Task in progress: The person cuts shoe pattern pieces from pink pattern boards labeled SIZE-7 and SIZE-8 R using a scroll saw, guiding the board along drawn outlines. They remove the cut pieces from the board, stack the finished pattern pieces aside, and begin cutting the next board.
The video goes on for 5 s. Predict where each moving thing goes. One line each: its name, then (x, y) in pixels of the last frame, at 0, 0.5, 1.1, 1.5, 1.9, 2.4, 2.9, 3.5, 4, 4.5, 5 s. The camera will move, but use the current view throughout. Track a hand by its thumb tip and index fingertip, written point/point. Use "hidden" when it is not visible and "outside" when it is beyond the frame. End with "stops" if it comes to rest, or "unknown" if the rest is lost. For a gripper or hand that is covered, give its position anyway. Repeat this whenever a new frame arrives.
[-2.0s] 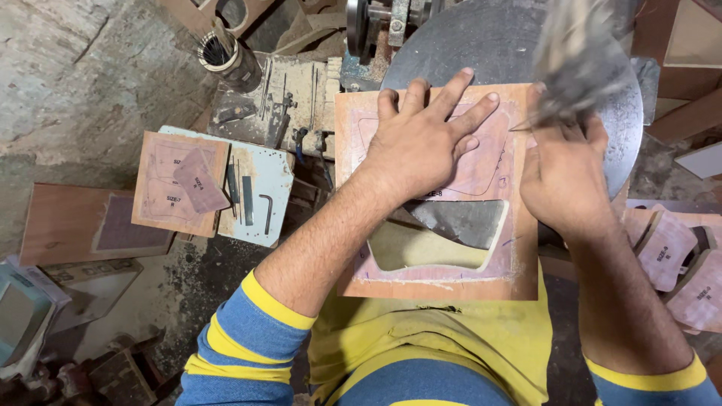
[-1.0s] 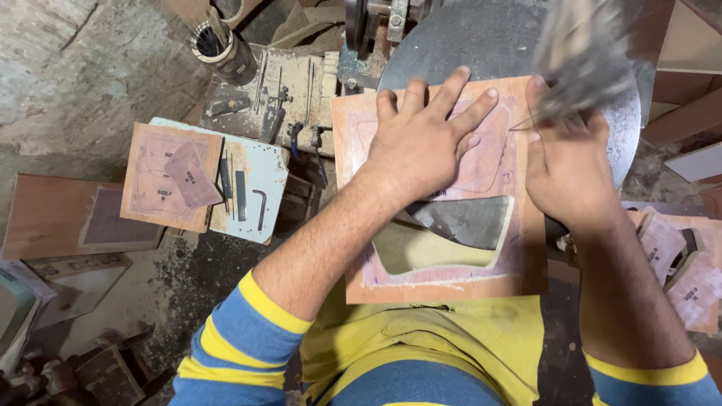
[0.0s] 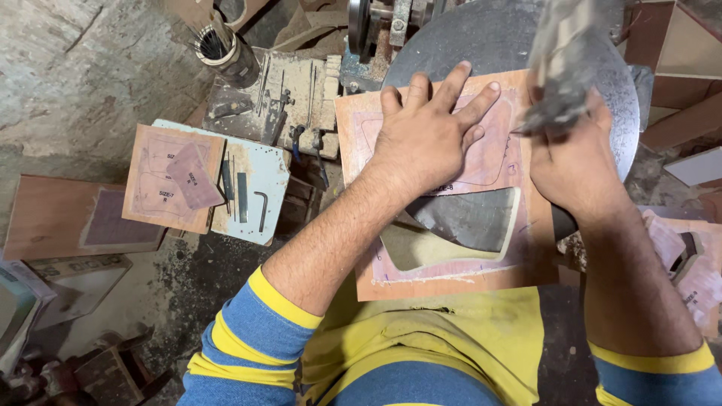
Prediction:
wooden board with pink SIZE-8 R pattern and a cut-out hole: (447, 186) (449, 184) (447, 185) (447, 182) (447, 180) (450, 179) (450, 179) (454, 176) (458, 175) (462, 176) (461, 170)
left hand: (477, 131)/(493, 90) (478, 130)/(494, 87) (475, 131)/(489, 88) (475, 127)/(487, 86) (476, 125)/(489, 83) (476, 124)/(490, 79) (472, 121)/(489, 74) (482, 117)/(505, 71) (480, 114)/(507, 74) (481, 118)/(506, 78) (478, 112)/(501, 69)
right hand: (537, 134)/(528, 90) (536, 128)/(532, 83) (534, 133)/(524, 94) (534, 129)/(527, 81) (529, 127)/(522, 89) (535, 124)/(525, 90) (531, 129)/(521, 94) (541, 112)/(533, 70) (537, 108)/(535, 68) (523, 218)/(559, 181) (530, 203)/(556, 163)

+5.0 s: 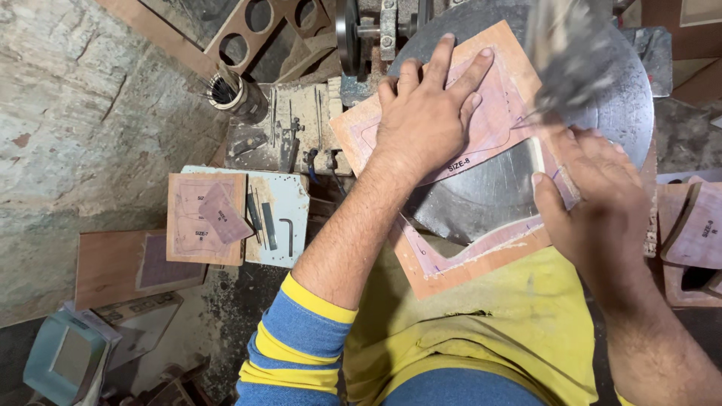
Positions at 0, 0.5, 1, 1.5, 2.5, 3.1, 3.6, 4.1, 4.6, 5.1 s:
wooden board with pink SIZE-8 R pattern and a cut-out hole: (467, 159) (471, 158) (479, 162) (488, 162) (506, 160) (512, 153) (502, 152) (501, 144) (508, 139) (511, 133)
left hand: (474, 100)/(489, 56) (474, 100)/(488, 54) (478, 107)/(499, 64) (478, 111)/(504, 69) (477, 114)/(501, 72) (470, 119)/(488, 76) (459, 124)/(466, 84) (455, 125)/(456, 85) (458, 126)/(457, 84) (459, 118)/(457, 76)
right hand: (541, 180)/(559, 136) (547, 175)/(559, 130) (559, 165)/(564, 130) (567, 154)/(573, 108) (577, 121)/(577, 96) (575, 106)/(566, 76) (554, 95)/(543, 68) (545, 79)/(531, 71) (537, 65)/(525, 59) (549, 59)/(530, 47)

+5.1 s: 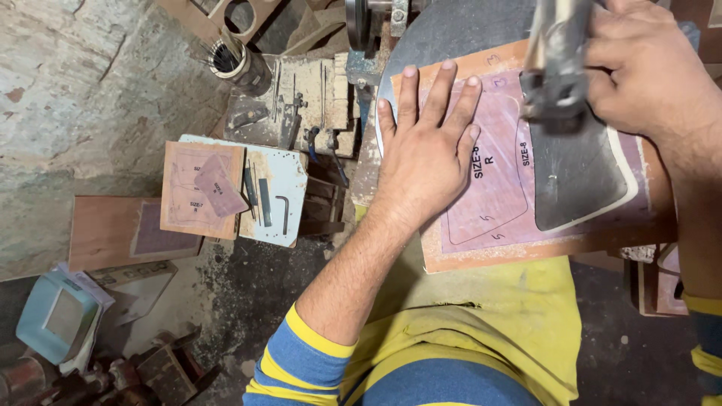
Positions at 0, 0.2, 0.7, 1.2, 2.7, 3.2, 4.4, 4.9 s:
wooden board with pink SIZE-8 R pattern and a cut-out hole: (530, 152) (531, 153) (539, 150) (542, 146) (556, 132) (559, 127) (558, 115) (555, 107)
left hand: (473, 130)/(476, 80) (473, 132)/(476, 83) (481, 129)/(484, 80) (485, 125)/(487, 75) (501, 101)/(511, 50) (507, 93)/(521, 40) (484, 185)/(494, 129) (477, 169)/(493, 117)
right hand: (585, 70)/(565, 54) (582, 74)/(568, 61) (593, 65)/(581, 45) (592, 63)/(580, 43) (618, 63)/(622, 40) (635, 53)/(642, 33) (630, 47)/(641, 32) (624, 42)/(625, 31)

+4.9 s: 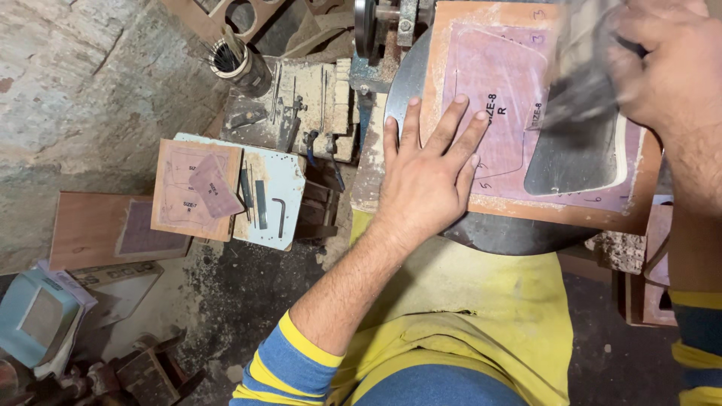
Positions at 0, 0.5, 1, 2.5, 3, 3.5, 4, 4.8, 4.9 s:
wooden board with pink SIZE-8 R pattern and a cut-out hole: (541, 111) (545, 102) (547, 97) (544, 81) (543, 78) (540, 75) (525, 66) (502, 71) (497, 75)
left hand: (469, 166)/(485, 117) (474, 153)/(489, 105) (474, 144)/(490, 95) (470, 124)/(486, 78) (468, 124)/(483, 78) (468, 137)/(477, 88) (460, 146)/(472, 97) (461, 168)/(468, 122) (465, 172)/(470, 126)
right hand: (604, 54)/(605, 44) (612, 51)/(622, 22) (620, 45)/(620, 34) (610, 75)/(625, 52) (501, 224)/(553, 170) (535, 212)/(571, 162) (540, 191)/(589, 134) (545, 159)/(590, 94) (547, 157)/(588, 93)

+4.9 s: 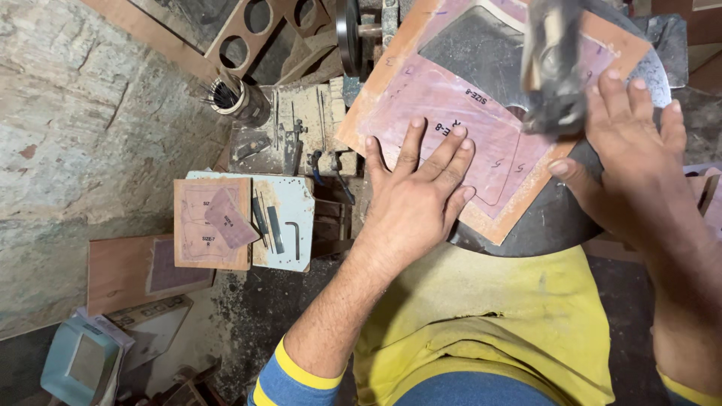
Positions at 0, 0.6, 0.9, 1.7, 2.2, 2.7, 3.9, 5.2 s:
wooden board with pink SIZE-8 R pattern and a cut-out hole: (489, 91) (486, 95) (485, 94) (480, 90) (475, 86) (472, 82) (470, 71) (468, 60)
left hand: (469, 192)/(468, 145) (484, 169)/(486, 123) (483, 164)/(489, 116) (478, 157)/(483, 113) (477, 152)/(481, 109) (475, 147)/(477, 104) (479, 136)/(480, 91) (478, 123)/(479, 76)
right hand: (552, 167)/(586, 97) (569, 159)/(583, 115) (571, 153)/(584, 105) (562, 142)/(572, 107) (561, 139)/(570, 92) (566, 136)/(561, 106) (572, 114)/(567, 79) (592, 97)/(583, 57)

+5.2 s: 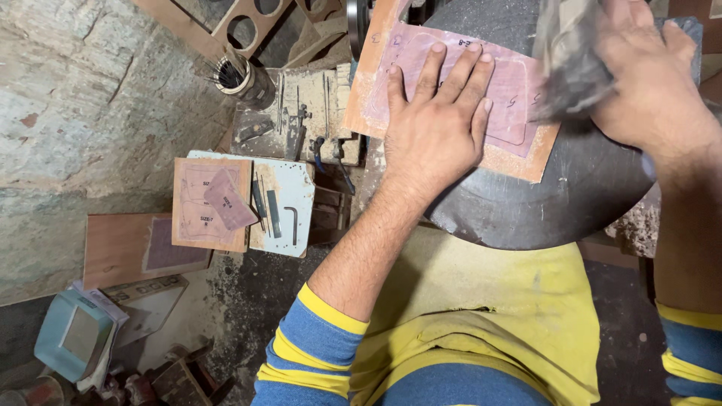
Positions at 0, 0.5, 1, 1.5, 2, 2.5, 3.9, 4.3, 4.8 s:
wooden board with pink SIZE-8 R pattern and a cut-out hole: (476, 43) (476, 39) (470, 34) (466, 32) (455, 35) (446, 41) (418, 139) (428, 160) (439, 184)
left hand: (482, 105)/(486, 58) (484, 101)/(486, 54) (483, 97)/(483, 48) (479, 95)/(478, 49) (481, 102)/(497, 53) (483, 104)/(508, 55) (465, 145)/(455, 98) (466, 157)/(451, 110) (479, 167)/(454, 124)
right hand: (595, 87)/(589, 46) (597, 78)/(594, 58) (577, 94)/(579, 54) (542, 144)/(544, 128) (543, 142)/(545, 130) (553, 133)/(548, 95) (559, 111)/(559, 72) (561, 102)/(556, 73) (557, 91)/(553, 49)

